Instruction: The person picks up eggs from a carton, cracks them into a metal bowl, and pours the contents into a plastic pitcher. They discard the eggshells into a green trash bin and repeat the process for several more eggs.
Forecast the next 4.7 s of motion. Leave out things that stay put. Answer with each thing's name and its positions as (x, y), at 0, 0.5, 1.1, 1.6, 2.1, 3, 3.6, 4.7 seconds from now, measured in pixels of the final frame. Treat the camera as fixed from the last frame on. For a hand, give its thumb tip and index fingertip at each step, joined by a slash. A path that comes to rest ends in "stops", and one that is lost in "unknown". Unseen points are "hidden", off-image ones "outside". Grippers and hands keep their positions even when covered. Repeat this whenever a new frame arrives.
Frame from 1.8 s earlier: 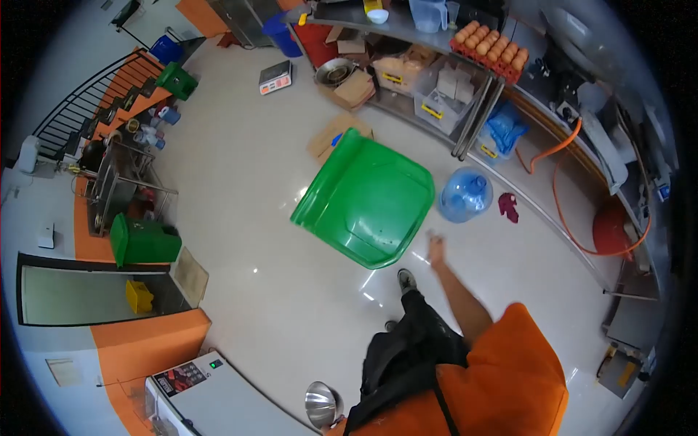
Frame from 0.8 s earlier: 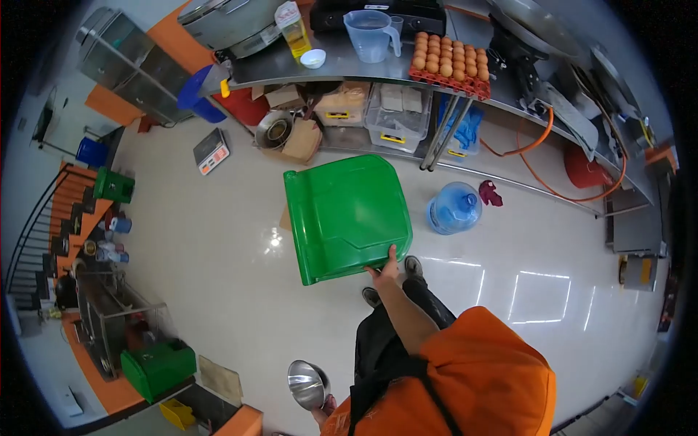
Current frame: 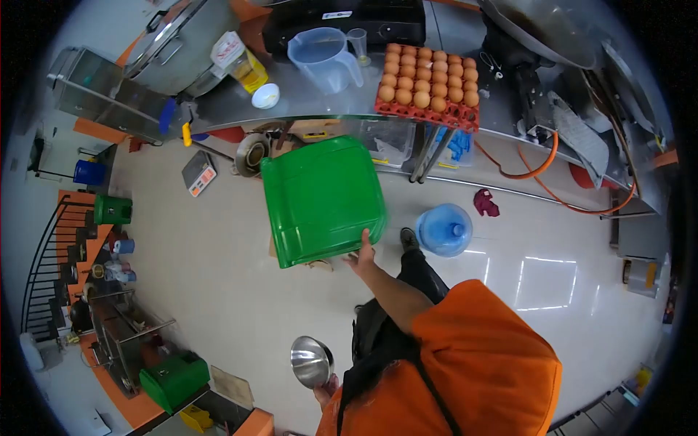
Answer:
green lidded trash bin: (325, 202) (293, 201) stops
metal bowl: (312, 362) (306, 310) (360, 332) (369, 324) (347, 302) (315, 213) (316, 216) (325, 196)
brown egg: (421, 100) (421, 100) (421, 85) (436, 80) (419, 160) (341, 139) (320, 158) (271, 164)
left hand: (319, 379)/(321, 374) (316, 334)/(316, 324) (371, 342)/(373, 338) (384, 338)/(386, 332) (360, 326)/(357, 317) (326, 235)/(316, 234) (325, 235)/(313, 236) (333, 218)/(315, 222)
right hand: (363, 231)/(358, 240) (439, 128)/(442, 116) (421, 93)/(422, 76) (430, 71)/(426, 70) (416, 160)/(400, 168) (330, 159)/(329, 153) (314, 174)/(314, 167) (266, 183)/(265, 164)

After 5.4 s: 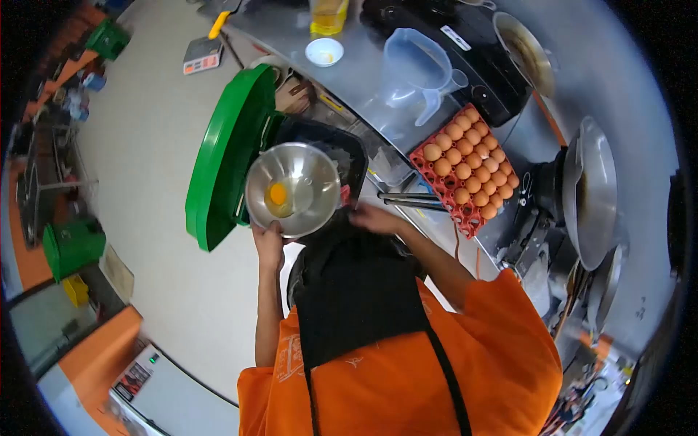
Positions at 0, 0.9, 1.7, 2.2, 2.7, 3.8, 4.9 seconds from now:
metal bowl: (292, 190) (443, 27) (297, 160) (272, 188) (273, 189) (296, 188) (300, 184)
brown egg: (442, 167) (444, 167) (360, 142) (312, 162) (337, 143) (296, 190) (270, 155)
left hand: (277, 223)/(262, 201) (402, 31)/outside (297, 198)/(293, 181) (276, 218)/(265, 208) (277, 219)/(274, 204) (295, 216)/(273, 208) (296, 213)/(277, 201)
right hand: (350, 214)/(346, 205) (440, 169)/(454, 161) (345, 136)/(354, 130) (298, 163)/(304, 152) (307, 153)/(313, 144) (287, 200)/(292, 187) (245, 175)/(256, 139)

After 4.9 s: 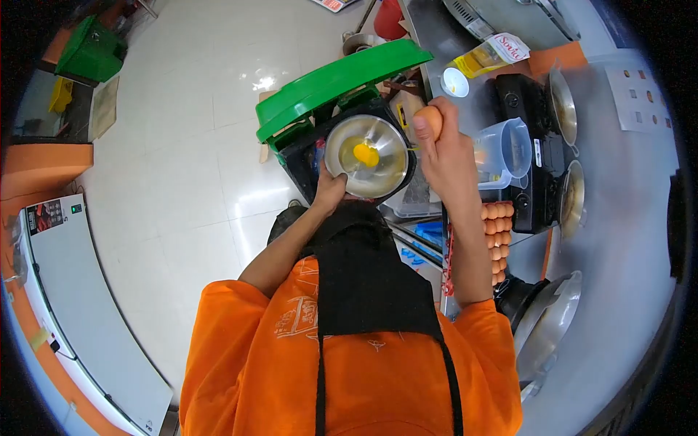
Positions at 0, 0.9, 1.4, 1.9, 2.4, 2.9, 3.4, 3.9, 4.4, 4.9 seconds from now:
metal bowl: (366, 157) (374, 147) (369, 150) (353, 151) (358, 155) (360, 157) (362, 158) (361, 157) (343, 155) (378, 138)
brown egg: (429, 122) (413, 134) (439, 123) hidden hidden hidden hidden hidden hidden hidden
left hand: (345, 176)/(334, 154) (352, 170)/(339, 141) (346, 173)/(332, 145) (331, 177)/(315, 149) (339, 178)/(323, 151) (341, 180)/(325, 152) (342, 181)/(329, 153) (341, 181)/(326, 153) (322, 184)/(308, 156) (352, 160)/(345, 134)
right hand: (416, 118)/(433, 103) (398, 129)/(412, 120) (440, 113)/(439, 114) (388, 133)/(408, 104) (362, 144)/(373, 90) (371, 134)/(378, 94) (369, 141)/(381, 106) (380, 127)/(387, 112) (406, 135)/(412, 130) (380, 259)/(377, 241)

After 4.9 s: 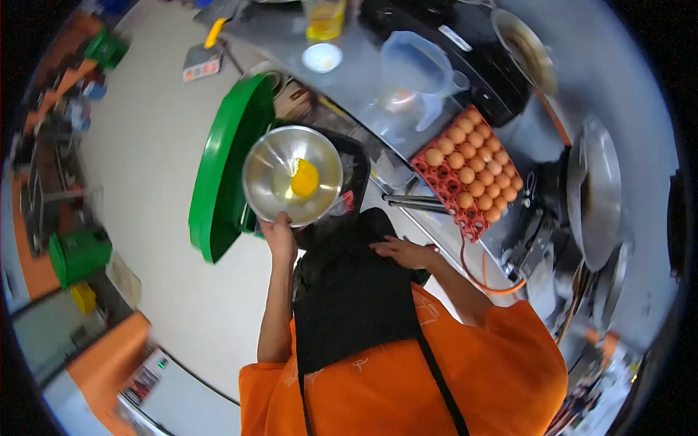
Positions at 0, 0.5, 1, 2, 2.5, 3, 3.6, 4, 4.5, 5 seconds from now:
metal bowl: (292, 177) (364, 33) (424, 30) (376, 70) (291, 187) (286, 207) (294, 205) (294, 199) (292, 194) (277, 198)
brown egg: (493, 215) (493, 215) (493, 215) (491, 198) (358, 160) (292, 188) (290, 192) (264, 173) (282, 181) hidden
left hand: (285, 215)/(267, 197) (339, 67)/(324, 36) (391, 42)/(389, 3) (359, 108)/(346, 82) (295, 221)/(281, 207) (294, 231)/(276, 221) (299, 230)/(277, 221) (298, 226)/(277, 217) (296, 223)/(270, 212) (281, 228)/(259, 219)
right hand: (381, 261)/(371, 246) (424, 276)/(427, 268) (479, 234)/(483, 228) (493, 187)/(496, 178) (341, 158)/(351, 149) (288, 202)/(287, 185) (283, 206)/(283, 184) (256, 198)/(250, 161) (270, 197)/(270, 168) (328, 134)/(331, 141)

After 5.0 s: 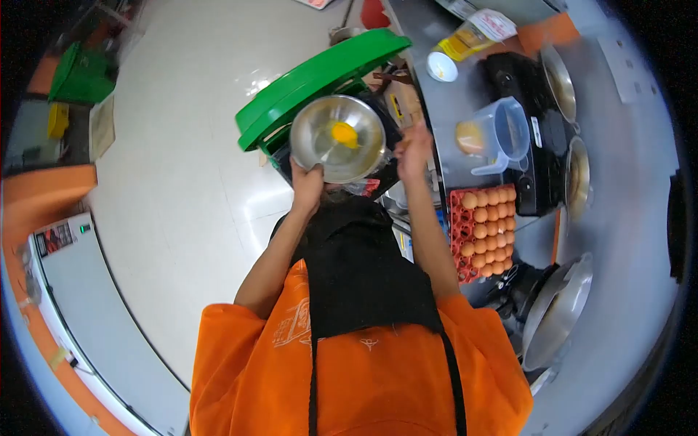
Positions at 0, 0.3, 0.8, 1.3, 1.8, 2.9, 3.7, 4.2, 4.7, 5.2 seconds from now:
metal bowl: (338, 138) (375, 123) (520, 92) (550, 127) (534, 101) (328, 137) (350, 149) (356, 151) stops
brown egg: (467, 250) (467, 250) (467, 250) (471, 253) (497, 230) (420, 143) (346, 152) (348, 152) stops
left hand: (322, 165)/(306, 145) (351, 147)/(342, 122) (498, 93)/(499, 65) (526, 108)/(557, 99) (511, 98)/(520, 71) (321, 168)/(320, 150) (337, 176)/(321, 155) (339, 174)/(320, 152) (340, 171)/(323, 152) (342, 164)/(320, 149)
right hand: (420, 123)/(411, 131) (373, 218)/(372, 202) (468, 255)/(471, 259) (480, 255)/(484, 252) (515, 226)/(510, 223) (403, 133)/(410, 132) (335, 157)/(348, 147) (336, 151)/(348, 146) (337, 146)/(348, 140) (336, 144)/(351, 140)

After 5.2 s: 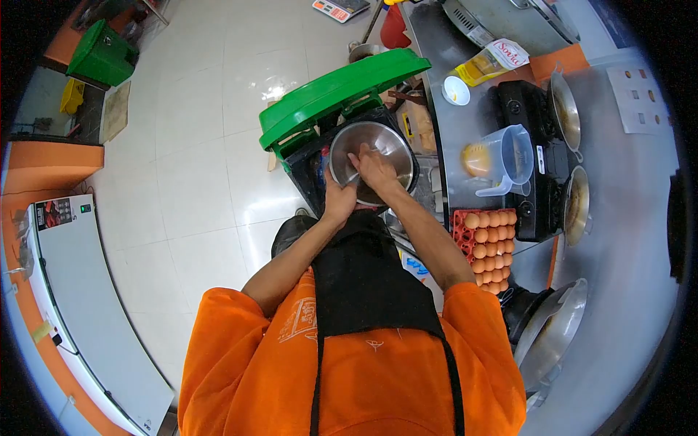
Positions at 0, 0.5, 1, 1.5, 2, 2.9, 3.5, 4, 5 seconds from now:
metal bowl: (371, 162) (371, 160) (371, 161) (371, 160) (360, 150) (479, 116) (557, 143) (514, 111) (370, 151)
brown egg: (363, 160) (363, 159) (366, 157) (394, 133) (389, 142) hidden hidden hidden hidden
brown egg: (471, 220) (471, 220) (471, 220) (471, 220) (471, 220) (471, 220) (489, 235) (523, 224) (366, 149)
left hand: (355, 175)/(335, 158) (352, 179)/(335, 157) (353, 182)/(338, 158) (351, 180)/(332, 157) (346, 174)/(327, 150) (456, 131)/(453, 101) (531, 127)/(559, 113) (493, 122)/(491, 89) (353, 176)/(339, 155)
right hand: (351, 155)/(365, 153) (348, 157)/(365, 153) (351, 154)/(369, 151) (378, 136)/(399, 127) (387, 133)/(393, 139) (470, 221)/(485, 225) (493, 238)/(496, 234) (528, 210)/(527, 211) (361, 153)/(372, 143)

